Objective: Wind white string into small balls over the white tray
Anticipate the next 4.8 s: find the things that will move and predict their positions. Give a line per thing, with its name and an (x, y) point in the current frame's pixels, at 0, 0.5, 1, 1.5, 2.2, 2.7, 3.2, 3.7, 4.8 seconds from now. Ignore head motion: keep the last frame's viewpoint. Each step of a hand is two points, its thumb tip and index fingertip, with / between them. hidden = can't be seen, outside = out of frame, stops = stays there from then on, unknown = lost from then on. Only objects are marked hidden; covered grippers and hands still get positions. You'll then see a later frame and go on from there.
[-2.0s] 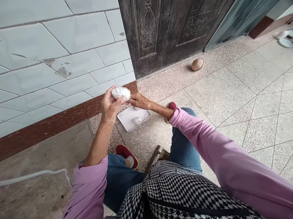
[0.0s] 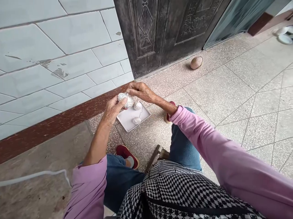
large white string ball: (125, 100) (121, 97) (114, 95) (127, 102) (114, 94) (108, 94) (125, 100) (115, 95) (125, 99)
small white string ball: (136, 120) (134, 118) (132, 114) (130, 111) (124, 115) stops
left hand: (128, 97)/(127, 97) (121, 97)/(119, 93) (119, 95)/(111, 91) (128, 101)/(128, 100) (114, 94)/(112, 92) (115, 95)/(100, 91) (127, 103)/(124, 95) (118, 97)/(107, 94) (127, 106)/(117, 95)
right hand: (124, 91)/(131, 95) (123, 91)/(129, 95) (121, 106)/(127, 109) (117, 91)/(133, 94) (118, 94)/(128, 97) (117, 108)/(126, 110) (123, 87)/(131, 93) (123, 101)/(125, 105) (114, 86)/(129, 92)

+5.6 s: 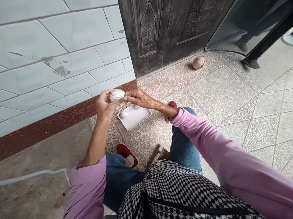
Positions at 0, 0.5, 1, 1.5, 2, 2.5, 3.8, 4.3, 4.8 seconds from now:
large white string ball: (117, 95) (131, 101) (112, 93) (117, 97) (129, 100) (111, 94) (115, 94) (123, 98) (125, 98)
small white string ball: (124, 114) (124, 114) (124, 116) (124, 117) (134, 121) (133, 117) stops
left hand: (126, 98)/(115, 92) (131, 102)/(129, 97) (117, 96)/(107, 92) (125, 99)/(108, 94) (132, 108)/(124, 93) (117, 96)/(103, 91) (120, 96)/(108, 93) (130, 103)/(115, 96) (128, 104)/(122, 92)
right hand: (118, 100)/(127, 105) (119, 87)/(133, 93) unknown

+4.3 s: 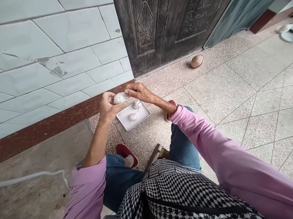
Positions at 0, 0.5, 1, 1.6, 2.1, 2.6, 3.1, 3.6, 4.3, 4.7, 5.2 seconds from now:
large white string ball: (121, 98) (123, 98) (111, 94) (127, 100) (121, 97) (110, 95) (127, 101) (120, 97) (117, 98) (123, 101) (125, 103)
small white string ball: (132, 117) (133, 117) (132, 115) (125, 120) (125, 120) (124, 120) (125, 120) (124, 120) (127, 123) stops
left hand: (128, 103)/(113, 96) (127, 104)/(120, 92) (117, 94)/(103, 93) (128, 101)/(121, 97) (120, 100)/(117, 93) (114, 94)/(102, 93) (131, 106)/(123, 97) (124, 103)/(119, 92) (128, 101)/(114, 95) (128, 100)/(123, 94) (132, 106)/(122, 99)
right hand: (120, 91)/(128, 97) (117, 89)/(127, 94) (118, 106)/(125, 109) (117, 85)/(131, 90) (117, 89)/(125, 93) (117, 106)/(123, 110) (119, 88)/(130, 93) (117, 92)/(127, 95) (121, 100)/(127, 105) (116, 95)/(130, 99) (119, 97)/(130, 100)

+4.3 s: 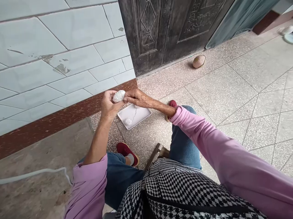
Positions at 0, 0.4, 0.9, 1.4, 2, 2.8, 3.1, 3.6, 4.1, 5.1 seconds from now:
large white string ball: (119, 96) (125, 99) (126, 102) (133, 107) (108, 91) (129, 102) (130, 101) (112, 92) (116, 93) (109, 88)
left hand: (129, 100)/(116, 93) (130, 99)/(125, 92) (134, 104)/(123, 98) (136, 109)/(134, 103) (112, 91)/(102, 89) (133, 105)/(130, 96) (134, 105)/(128, 98) (115, 93)/(107, 90) (124, 95)/(117, 89) (113, 89)/(102, 87)
right hand: (123, 99)/(128, 103) (117, 94)/(131, 97) (121, 95)/(131, 99) (119, 90)/(133, 91) (118, 102)/(124, 107) (118, 88)/(133, 92) (116, 87)/(132, 89) (121, 98)/(126, 103) (118, 93)/(126, 97) (117, 98)/(125, 104)

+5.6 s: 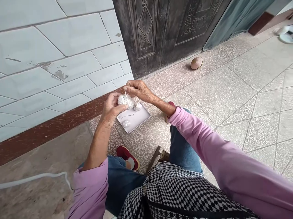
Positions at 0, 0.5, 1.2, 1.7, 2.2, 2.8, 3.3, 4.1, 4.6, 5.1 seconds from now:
large white string ball: (126, 102) (119, 98) (119, 98) (124, 101) (110, 95) (127, 102) (127, 104) (114, 97) (128, 103) (108, 96)
left hand: (129, 106)/(121, 96) (119, 102)/(110, 95) (127, 103)/(113, 94) (126, 107)/(118, 95) (114, 98)/(102, 92) (128, 105)/(127, 96) (130, 104)/(127, 96) (120, 98)/(108, 95) (129, 106)/(127, 98) (107, 96)/(107, 95)
right hand: (114, 86)/(129, 93) (118, 92)/(126, 97) (113, 95)/(126, 99) (115, 88)/(128, 95) (119, 103)/(123, 108) (117, 90)/(130, 94) (115, 91)/(128, 94) (114, 104)/(124, 107) (115, 85)/(128, 93) unknown

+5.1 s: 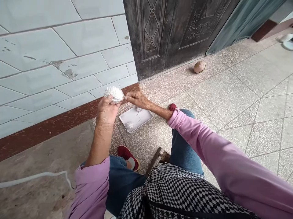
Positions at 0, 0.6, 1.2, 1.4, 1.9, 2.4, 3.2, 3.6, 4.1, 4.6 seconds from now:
large white string ball: (114, 95) (132, 103) (116, 95) (115, 96) (131, 101) (123, 95) (126, 98) (135, 103) stops
small white string ball: (131, 125) (132, 124) (131, 125) (130, 125) (131, 124) (133, 123) (141, 113) (144, 115) stops
left hand: (113, 94)/(112, 94) (133, 106)/(129, 98) (120, 96)/(113, 94) (119, 94)/(111, 96) (134, 105)/(126, 96) (124, 99)/(120, 92) (133, 102)/(123, 94) (136, 105)/(131, 96) (136, 104)/(132, 97) (133, 100)/(133, 95)

